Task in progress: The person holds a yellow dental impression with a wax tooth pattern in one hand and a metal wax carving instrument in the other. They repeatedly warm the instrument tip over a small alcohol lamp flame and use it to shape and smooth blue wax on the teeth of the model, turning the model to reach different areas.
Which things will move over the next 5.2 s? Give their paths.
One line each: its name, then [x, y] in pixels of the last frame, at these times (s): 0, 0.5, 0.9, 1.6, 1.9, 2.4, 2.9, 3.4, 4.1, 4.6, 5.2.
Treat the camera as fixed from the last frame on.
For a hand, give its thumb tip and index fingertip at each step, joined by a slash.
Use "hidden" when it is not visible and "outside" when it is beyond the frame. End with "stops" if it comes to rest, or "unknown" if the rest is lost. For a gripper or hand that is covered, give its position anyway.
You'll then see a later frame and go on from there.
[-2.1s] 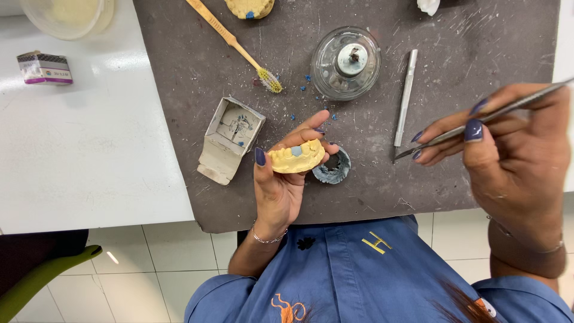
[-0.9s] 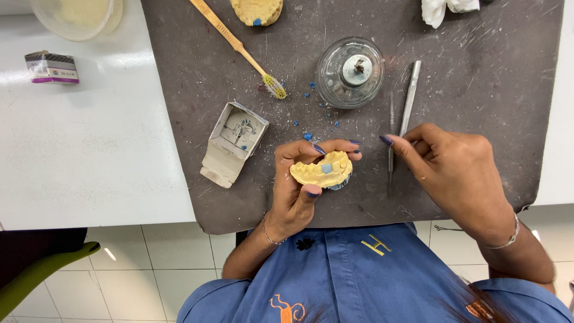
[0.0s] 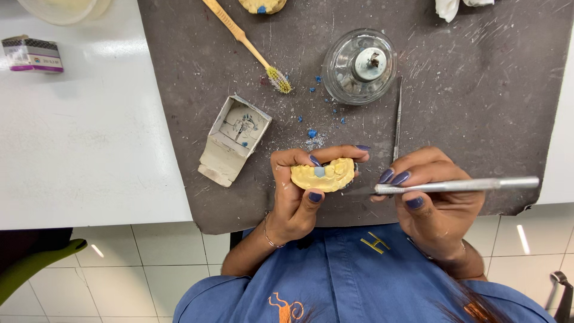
yellow dental model with pale blue wax tooth: [323, 176] [328, 179] [336, 178] [340, 180] stops
silver craft knife with thick handle: [453, 186] [435, 241] [472, 251] [442, 243] [441, 244] [439, 243] [436, 243] [416, 238] stops
left hand: [319, 190]/[312, 163] [337, 200]/[319, 170] [346, 202]/[328, 174] [359, 208]/[332, 177] [358, 208]/[332, 179] [359, 211]/[334, 181] [360, 209]/[332, 181] [341, 198]/[337, 187] stops
right hand: [414, 190]/[413, 177] [374, 222]/[392, 208] [399, 211]/[404, 187] [385, 224]/[395, 212] [382, 225]/[395, 212] [384, 226]/[405, 214] [386, 225]/[406, 212] [375, 226]/[388, 215] [372, 222]/[388, 214] [375, 223]/[392, 215] [383, 226]/[393, 217]

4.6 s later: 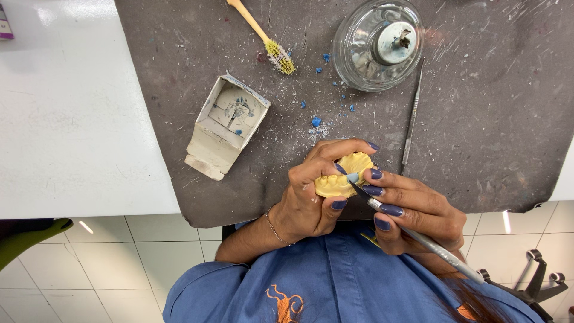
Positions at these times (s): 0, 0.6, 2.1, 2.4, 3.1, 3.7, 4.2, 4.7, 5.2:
yellow dental model with pale blue wax tooth: [345, 176] [347, 177] [360, 178] [360, 178] [360, 179] [360, 184] [362, 187] [352, 215] [353, 205]
silver craft knife with thick handle: [421, 239] [424, 239] [470, 253] [434, 253] [428, 244] [429, 247] [441, 254] [527, 245] [524, 225]
left hand: [347, 200]/[341, 179] [348, 200]/[341, 181] [360, 214]/[355, 144] [365, 215]/[349, 155] [368, 215]/[351, 161] [370, 222]/[353, 167] [372, 224]/[354, 172] [344, 229]/[374, 189] [337, 209]/[352, 178]
right hand: [379, 220]/[398, 212] [388, 224]/[400, 216] [418, 227]/[442, 220] [392, 242]/[415, 230] [387, 238]/[412, 227] [391, 245]/[411, 230] [409, 244]/[434, 233] [511, 261]/[561, 242] [535, 230]/[511, 199]

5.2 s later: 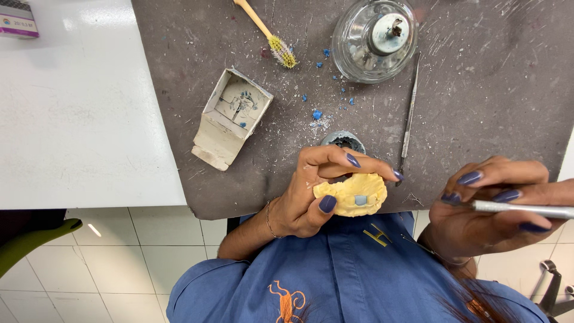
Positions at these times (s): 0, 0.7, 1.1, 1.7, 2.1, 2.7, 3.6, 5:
yellow dental model with pale blue wax tooth: [352, 195] [342, 165] [325, 173] [330, 147] [337, 134] [322, 129] [333, 118] [329, 135]
thin double-ended metal wax carver: [410, 117] [410, 117] [410, 117] [535, 72] outside outside [516, 33] [519, 40]
silver craft knife with thick handle: [520, 210] [472, 86] [455, 80] stops
ring-shaped blue-grey wax block: [343, 148] [343, 148] [343, 148] [343, 148] [343, 148] [343, 148] [343, 148] [354, 120]
small open white cardboard box: [233, 118] [233, 118] [233, 118] [233, 118] [233, 118] [234, 118] [230, 117] [220, 111]
left hand: [337, 198]/[351, 169] [307, 153]/[336, 131] [292, 157]/[319, 131] [315, 153]/[340, 107] [328, 144]/[338, 103] [335, 164]/[334, 94] [337, 154]/[343, 79] [323, 172]/[328, 100]
right hand: [535, 221]/[511, 191] [416, 125]/[445, 125] [400, 137]/[419, 141] [525, 125]/[490, 100] outside outside/[549, 5] [490, 46]/[483, 26] [480, 55]/[478, 36]

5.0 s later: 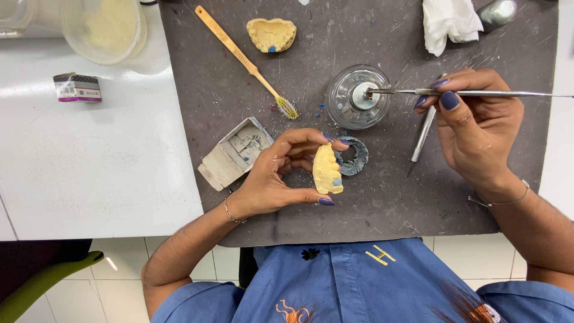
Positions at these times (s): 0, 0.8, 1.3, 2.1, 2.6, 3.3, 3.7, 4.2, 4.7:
yellow dental model with pale blue wax tooth: [327, 170] [316, 162] [318, 164] [317, 164] [327, 167] [326, 170] [328, 163] [327, 156] [338, 170]
thin double-ended metal wax carver: [471, 93] [471, 102] [471, 100] [441, 172] [436, 174] [434, 164] [487, 88] [489, 83] [505, 121]
left hand: [324, 201]/[325, 141] [326, 185]/[327, 141] [321, 182]/[311, 155] [303, 170]/[310, 146] [327, 187]/[343, 150] [331, 186]/[345, 159] [320, 184]/[336, 132] [314, 177]/[336, 134] [324, 186]/[319, 157]
right hand: [448, 102]/[444, 87] [456, 106]/[454, 94] [456, 104]/[451, 98] [429, 173]/[428, 164] [425, 172]/[425, 167] [435, 162]/[429, 158] [483, 101]/[476, 92] [472, 88]/[463, 78] [488, 124]/[474, 109]

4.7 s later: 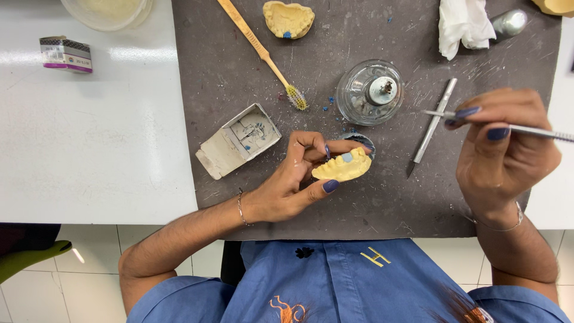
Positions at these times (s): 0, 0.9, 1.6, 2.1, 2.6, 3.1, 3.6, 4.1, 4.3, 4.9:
yellow dental model with pale blue wax tooth: [343, 166] [355, 181] [350, 176] [340, 164] [342, 165] [349, 170] [358, 182] stops
thin double-ended metal wax carver: [511, 128] [475, 214] [482, 124] [473, 136] [485, 108] [503, 164] [475, 213] stops
left hand: [328, 182]/[323, 152] [346, 210]/[365, 163] [335, 203]/[358, 154] [328, 188]/[345, 138] [327, 189]/[347, 139] [332, 198]/[354, 146] [348, 208]/[365, 158] [352, 208]/[367, 158] unknown
right hand: [495, 130]/[481, 115] [439, 205]/[437, 191] [472, 125]/[472, 117] [441, 133]/[432, 141] [477, 107]/[458, 115] [463, 154]/[459, 138] [442, 201]/[445, 188] [439, 201]/[444, 189] [437, 206]/[446, 191] [447, 197]/[443, 192]

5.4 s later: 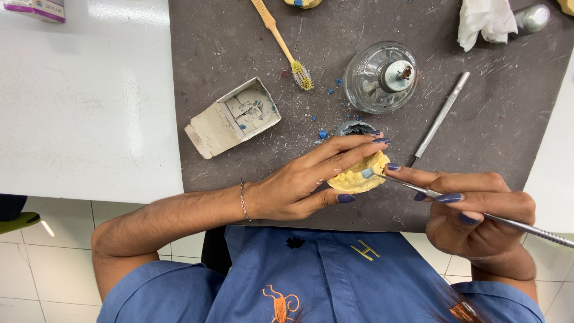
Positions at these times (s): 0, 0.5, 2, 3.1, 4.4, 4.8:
yellow dental model with pale blue wax tooth: [359, 174] [359, 174] [341, 183] [332, 173] [341, 172] [341, 163]
thin double-ended metal wax carver: [478, 212] [477, 215] [465, 133] [451, 150] [462, 138] [496, 107]
ring-shaped blue-grey wax block: [358, 137] [358, 137] [358, 137] [374, 143] [363, 151] [365, 155]
left hand: [349, 205]/[372, 151] [350, 202]/[373, 150] [322, 193]/[349, 160] [312, 182]/[337, 147] [323, 188]/[349, 152] [327, 182]/[347, 143]
right hand: [451, 192]/[448, 191] [448, 196]/[449, 193] [434, 106]/[440, 103] [429, 145]/[428, 148] [456, 138]/[447, 136] [477, 102]/[477, 96]

